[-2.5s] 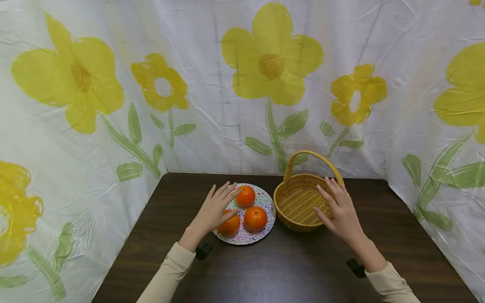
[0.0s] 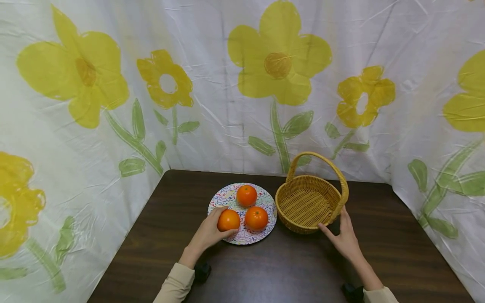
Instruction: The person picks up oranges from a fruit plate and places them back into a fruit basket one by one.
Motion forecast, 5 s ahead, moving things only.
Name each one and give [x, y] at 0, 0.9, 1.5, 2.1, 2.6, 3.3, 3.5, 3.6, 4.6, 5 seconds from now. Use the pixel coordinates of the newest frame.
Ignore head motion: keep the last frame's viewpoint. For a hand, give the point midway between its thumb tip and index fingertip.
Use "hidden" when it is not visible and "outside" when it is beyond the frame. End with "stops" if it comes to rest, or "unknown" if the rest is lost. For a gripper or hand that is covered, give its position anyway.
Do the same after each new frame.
orange: [229, 221] [232, 212] [240, 203] [252, 198] [258, 199] [266, 197] [268, 195] [269, 195] [278, 189] [281, 190]
left hand: [230, 219] [234, 210] [242, 200] [253, 197] [259, 196] [268, 194] [270, 193] [272, 192] [280, 188] [284, 188]

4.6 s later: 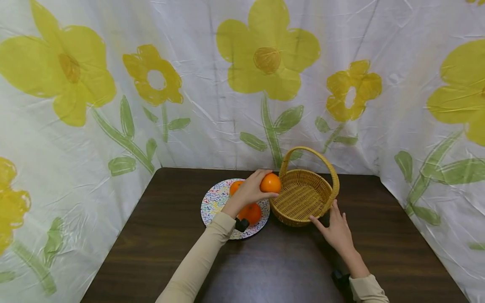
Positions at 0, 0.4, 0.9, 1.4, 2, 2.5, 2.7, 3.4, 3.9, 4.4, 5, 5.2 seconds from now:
orange: [271, 184] [273, 184] [275, 185] [279, 185] [282, 185] [285, 186] [286, 187] [287, 191] stops
left hand: [273, 183] [276, 182] [278, 183] [281, 183] [285, 184] [287, 185] [287, 186] [286, 190] [287, 192] [287, 191] [283, 188] [282, 188]

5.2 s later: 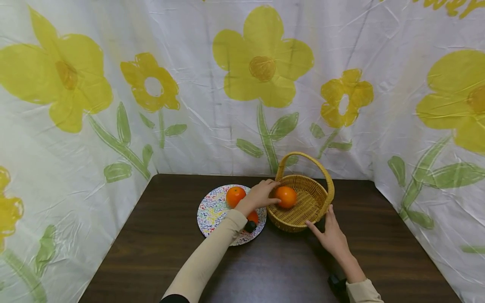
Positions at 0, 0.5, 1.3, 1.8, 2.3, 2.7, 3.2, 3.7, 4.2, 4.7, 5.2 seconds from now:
orange: [251, 218] [251, 218] [251, 218] [251, 218] [251, 218] [251, 218] [251, 218] [249, 218] [248, 218] [251, 214] [257, 210]
left hand: [278, 192] [273, 192] [266, 195] [263, 196] [258, 202] [256, 206] [254, 210] [253, 214] [252, 216] [255, 213] [261, 208]

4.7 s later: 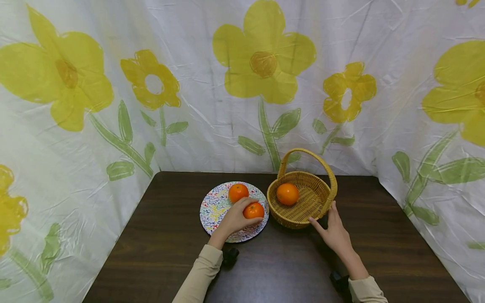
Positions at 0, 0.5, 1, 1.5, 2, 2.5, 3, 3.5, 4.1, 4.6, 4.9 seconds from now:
orange: [253, 212] [259, 207] [264, 203] [270, 201] [276, 201] [280, 201] [285, 201] [288, 202] [290, 205] stops
left hand: [257, 210] [263, 205] [269, 201] [275, 200] [281, 200] [285, 200] [289, 201] [293, 202] [296, 205] stops

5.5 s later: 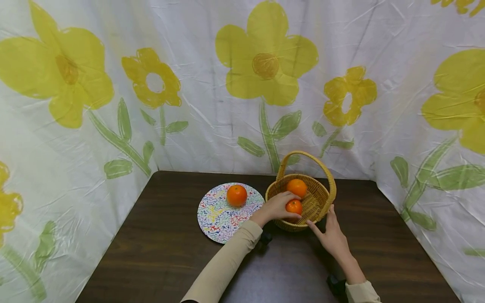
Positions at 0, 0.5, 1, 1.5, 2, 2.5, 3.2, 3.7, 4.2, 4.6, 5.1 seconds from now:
left hand: [298, 208] [301, 208] [303, 208] [302, 207] [302, 207] [299, 206] [293, 205] [291, 204] [289, 203] [284, 205] [279, 205]

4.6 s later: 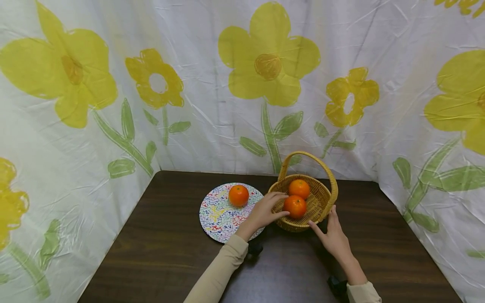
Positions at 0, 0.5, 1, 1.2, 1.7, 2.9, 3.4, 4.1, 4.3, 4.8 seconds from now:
left hand: [286, 205] [281, 205] [274, 205] [270, 206] [263, 205] [247, 199] [243, 197] [240, 191] stops

